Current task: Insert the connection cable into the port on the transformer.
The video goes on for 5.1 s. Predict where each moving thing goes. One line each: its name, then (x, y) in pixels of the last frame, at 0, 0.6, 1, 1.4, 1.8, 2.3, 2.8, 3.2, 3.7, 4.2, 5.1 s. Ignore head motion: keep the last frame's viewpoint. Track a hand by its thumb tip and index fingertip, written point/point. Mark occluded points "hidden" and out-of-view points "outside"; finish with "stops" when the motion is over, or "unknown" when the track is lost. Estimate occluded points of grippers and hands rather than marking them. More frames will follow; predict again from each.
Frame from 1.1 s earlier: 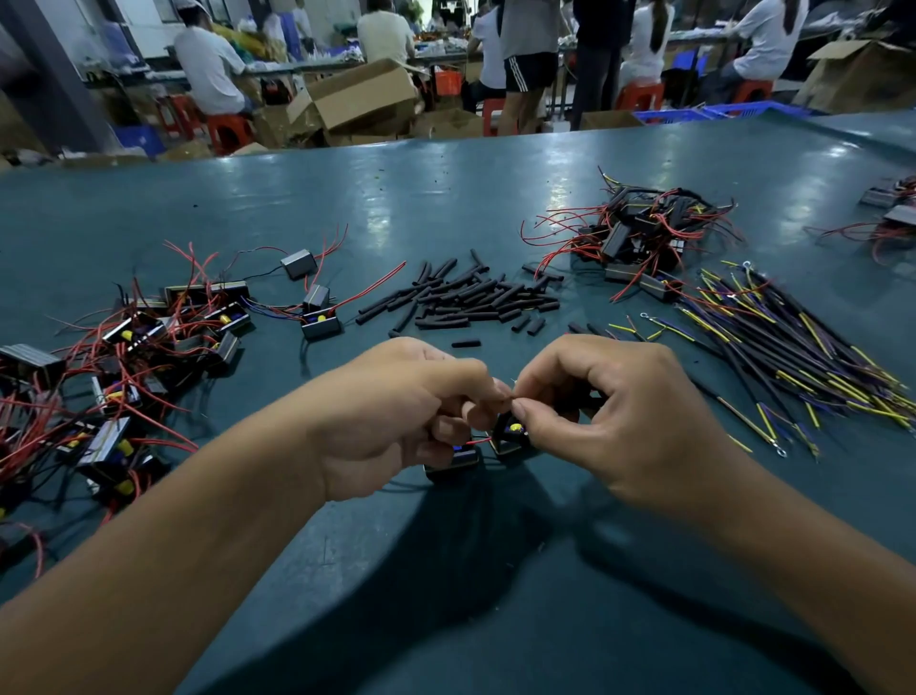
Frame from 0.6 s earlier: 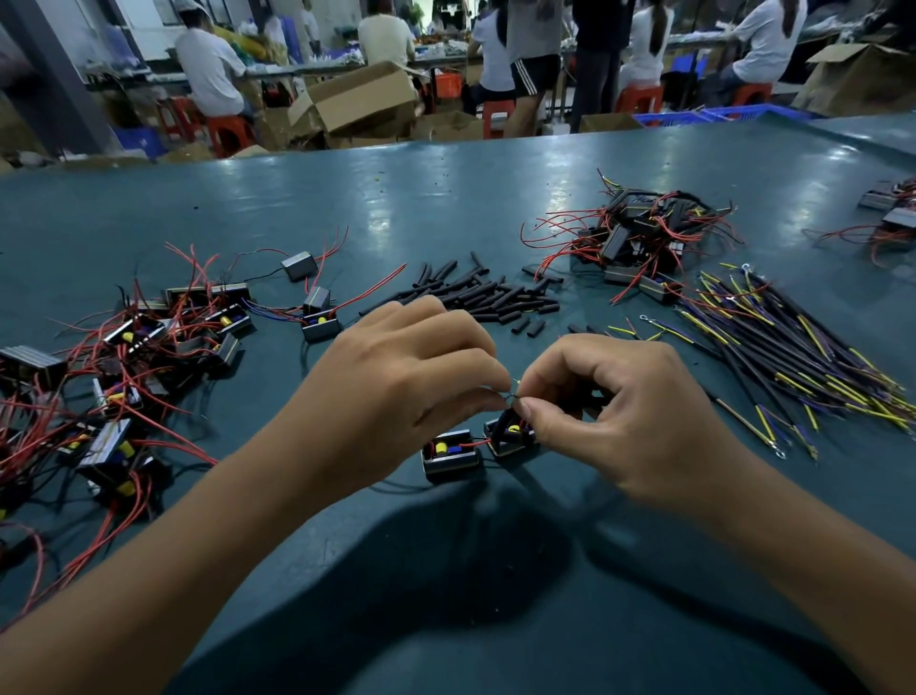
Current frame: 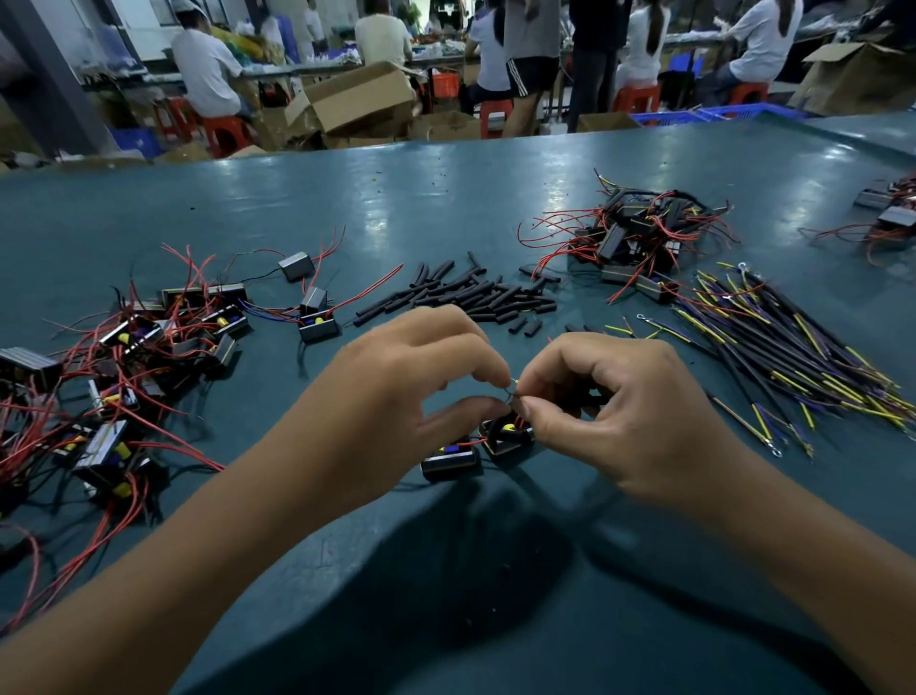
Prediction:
black transformer assembly with red wires: (481, 447) (489, 443) (487, 443) (484, 447) (490, 445) (505, 450) (498, 458) (493, 449) (479, 457) (475, 435) (481, 467)
black connection cable with yellow lead: (587, 400) (592, 399) (590, 399) (593, 398) (594, 397) (603, 387) (604, 387) (598, 386) (563, 377) (571, 385) (585, 395)
left hand: (497, 403)/(496, 382) (514, 393)/(507, 392) (510, 392)/(498, 419) (503, 385)/(499, 383) (510, 381)/(499, 390) (521, 418)/(524, 417) (526, 407)/(524, 404) (523, 399)/(524, 394) (522, 398)/(518, 389) (528, 424)/(506, 403) (505, 410)/(495, 407)
right hand: (522, 403)/(527, 409) (526, 404)/(533, 406) (522, 407)/(526, 412) (527, 402)/(532, 408) (526, 402)/(534, 408) (544, 393)/(538, 384) (556, 396)/(549, 398) (556, 394)/(549, 394) (546, 384)/(546, 370) (545, 383)/(541, 381) (537, 395)/(529, 395)

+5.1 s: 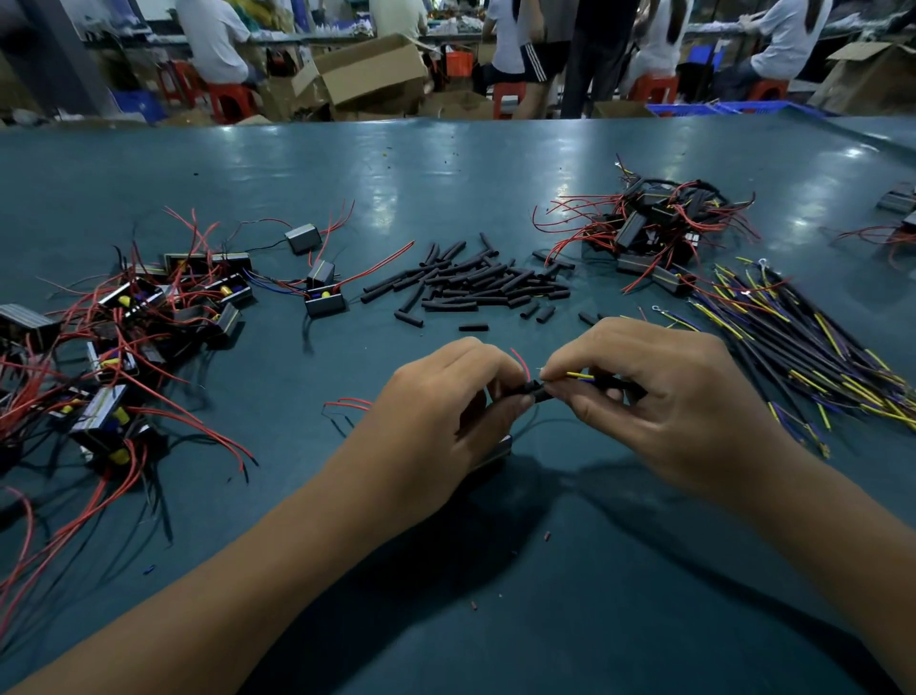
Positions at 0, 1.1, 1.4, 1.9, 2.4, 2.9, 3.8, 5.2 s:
black transformer assembly with red wires: (495, 450) (499, 445) (505, 443) (498, 431) (490, 420) (497, 423) (484, 445) (664, 167)
black connection cable with yellow lead: (608, 381) (603, 389) (592, 377) (556, 366) (603, 366) (579, 357) (580, 369) (745, 129)
left hand: (523, 392)/(512, 389) (529, 387)/(531, 381) (534, 391)/(524, 385) (538, 394)/(542, 382) (548, 400)/(543, 386) (539, 391)/(539, 382) (538, 400)/(535, 384) (691, 157)/(674, 154)
right hand: (557, 379)/(549, 378) (564, 375)/(554, 376) (561, 379)/(564, 379) (567, 384)/(563, 378) (572, 374)/(570, 356) (571, 369)/(568, 339) (575, 371)/(562, 349) (589, 335)/(577, 323)

